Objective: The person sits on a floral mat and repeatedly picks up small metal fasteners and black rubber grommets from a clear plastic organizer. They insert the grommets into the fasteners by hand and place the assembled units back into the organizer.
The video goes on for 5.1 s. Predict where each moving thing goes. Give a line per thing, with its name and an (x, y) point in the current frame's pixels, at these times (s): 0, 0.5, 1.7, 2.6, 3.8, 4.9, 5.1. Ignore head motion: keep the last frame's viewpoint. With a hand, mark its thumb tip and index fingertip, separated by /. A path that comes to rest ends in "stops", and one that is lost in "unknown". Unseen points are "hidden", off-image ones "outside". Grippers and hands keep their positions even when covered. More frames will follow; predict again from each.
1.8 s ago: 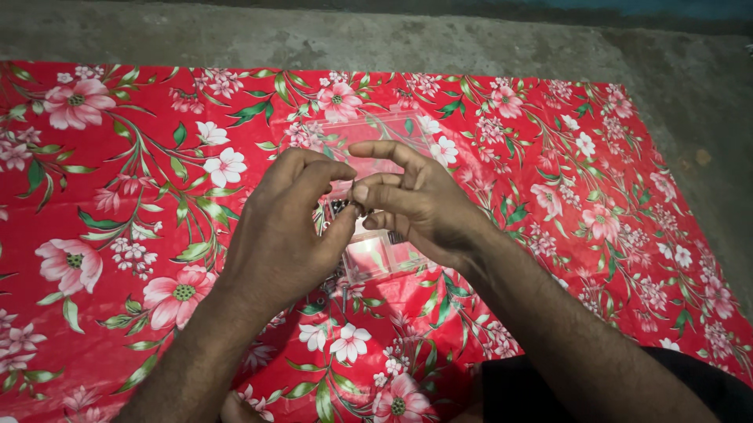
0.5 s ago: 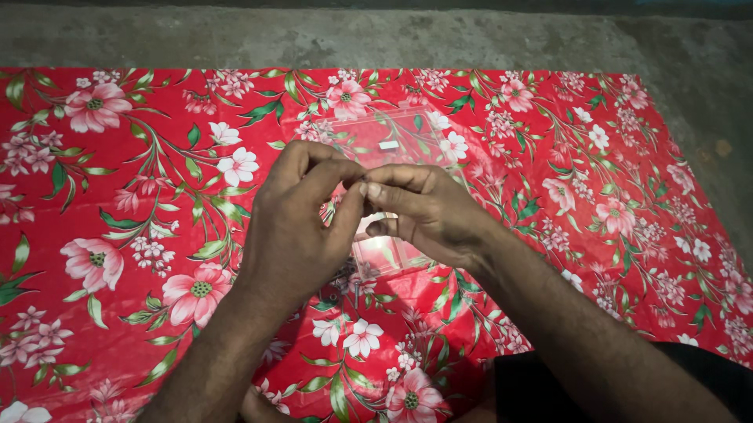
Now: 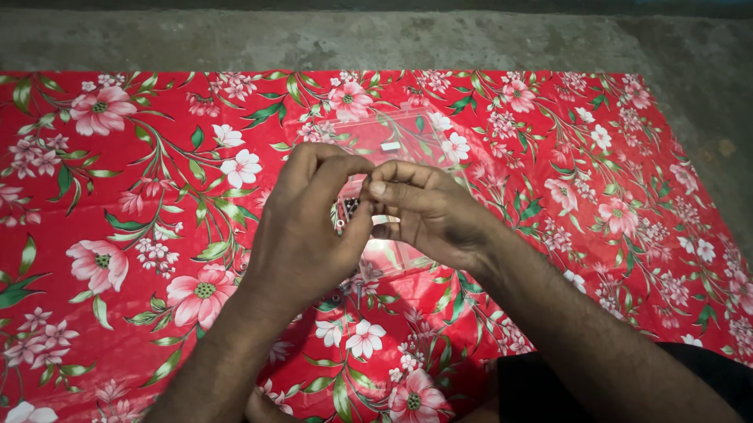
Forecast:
left hand: (365, 204)/(365, 165) (367, 204)/(365, 170) (371, 209)/(368, 172) (363, 205)/(366, 173) (370, 209)/(362, 192) (358, 196)/(352, 189) (358, 197)/(352, 190)
right hand: (380, 183)/(372, 183) (378, 186)/(373, 187) (381, 185)/(378, 190) (376, 199)/(372, 185) (383, 188)/(374, 174) (430, 223)/(436, 216) (429, 225)/(440, 217)

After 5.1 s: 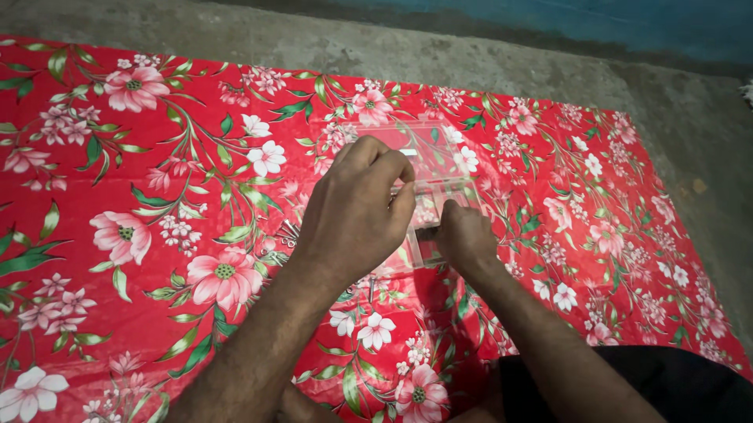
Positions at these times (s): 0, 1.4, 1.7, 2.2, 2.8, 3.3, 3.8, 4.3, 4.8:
left hand: (406, 186)/(402, 179) (409, 190)/(403, 181) (397, 179)/(393, 170) (347, 168)/(362, 160) (357, 174)/(363, 163) stops
right hand: (441, 227)/(451, 221) (447, 237)/(457, 210) (430, 236)/(448, 205) (357, 276)/(345, 270) (334, 286)/(322, 268) (328, 238)/(312, 219) (346, 286)/(326, 254) (266, 300)/(261, 291) (352, 234)/(339, 223)

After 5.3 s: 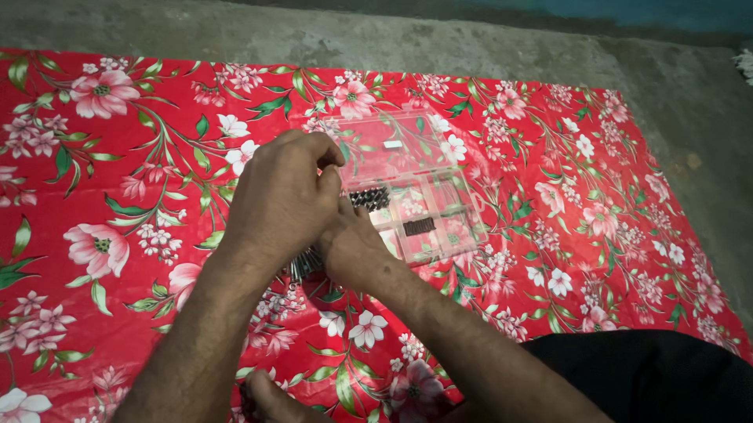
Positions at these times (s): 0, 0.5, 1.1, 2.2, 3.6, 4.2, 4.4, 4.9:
small dark metal fastener: hidden hidden hidden (352, 199) (373, 171) stops
left hand: (329, 171)/(332, 161) (331, 173)/(332, 163) (334, 176)/(335, 167) (331, 173)/(339, 160) (370, 191)/(367, 153) (369, 193)/(370, 159) (370, 194)/(371, 160) (378, 195)/(371, 157)
right hand: (330, 246)/(309, 225) (327, 240)/(312, 222) (318, 264)/(313, 260) (369, 197)/(360, 192) (383, 174)/(377, 177) stops

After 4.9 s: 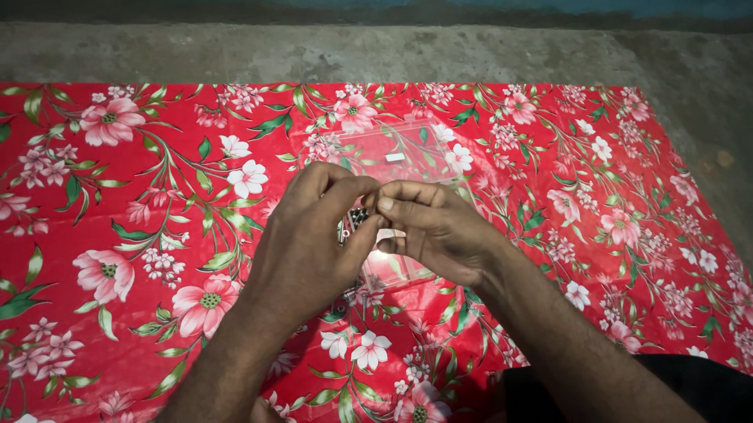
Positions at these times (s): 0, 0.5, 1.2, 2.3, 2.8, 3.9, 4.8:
left hand: (378, 225)/(371, 186) (374, 225)/(371, 187) (363, 210)/(360, 190) (369, 225)/(368, 191) (379, 230)/(372, 195) (371, 227)/(368, 193) (368, 225)/(366, 192)
right hand: (389, 201)/(377, 201) (387, 201)/(376, 187) (388, 214)/(377, 208) (382, 207)/(378, 208) (383, 211)/(383, 211) (369, 206)/(372, 214) (366, 208)/(369, 215)

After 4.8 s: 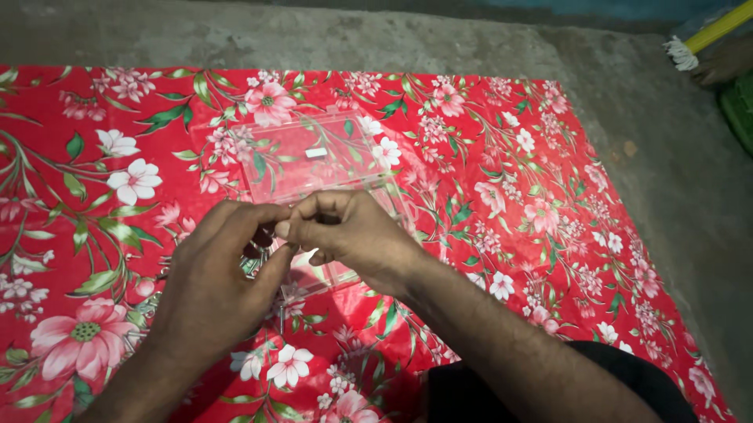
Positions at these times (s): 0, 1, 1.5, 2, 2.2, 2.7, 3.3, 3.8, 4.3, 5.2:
small dark metal fastener: hidden (283, 235) (286, 217) (289, 213) (287, 214) (298, 208) (309, 208) (311, 206) (314, 205) (306, 206)
left hand: (286, 248)/(282, 211) (284, 250)/(278, 210) (287, 239)/(270, 204) (280, 232)/(278, 225) (283, 231)/(281, 227) (281, 235)/(287, 214) (295, 241)/(296, 210) (294, 238)/(304, 208) (291, 237)/(297, 211) (300, 242)/(296, 210)
right hand: (284, 227)/(289, 234) (289, 226)/(287, 231) (296, 214)/(284, 217) (298, 217)/(289, 212) (298, 220)/(292, 213) (305, 216)/(302, 210) (322, 217)/(319, 210) (321, 215)/(318, 205) (322, 215)/(324, 205) (311, 221)/(315, 212)

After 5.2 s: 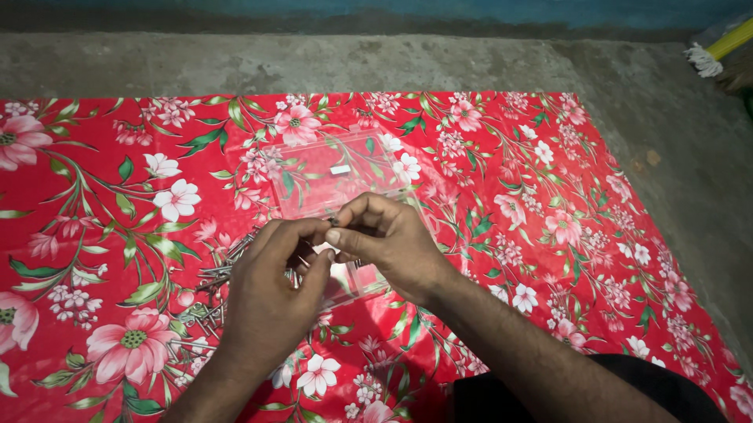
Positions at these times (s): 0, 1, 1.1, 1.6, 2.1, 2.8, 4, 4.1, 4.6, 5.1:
small dark metal fastener: (332, 222) (327, 233) (324, 234) (326, 233) (322, 230) (324, 232) (302, 257) (300, 258) (290, 246) (299, 238)
left hand: (328, 255)/(323, 225) (314, 244)/(319, 224) (317, 240)/(319, 227) (322, 240)/(318, 225) (323, 242)/(318, 224) (314, 236)/(316, 223) (296, 255)/(287, 256) (296, 258)/(288, 256) (280, 274)/(286, 231) (273, 247)/(284, 248)
right hand: (337, 236)/(340, 227) (333, 243)/(334, 233) (334, 243)/(331, 233) (333, 244)/(328, 232) (328, 246)/(332, 237) (337, 240)/(333, 230) (305, 265)/(298, 255) (304, 267)/(296, 253) (306, 254)/(296, 245) (304, 249)/(304, 233)

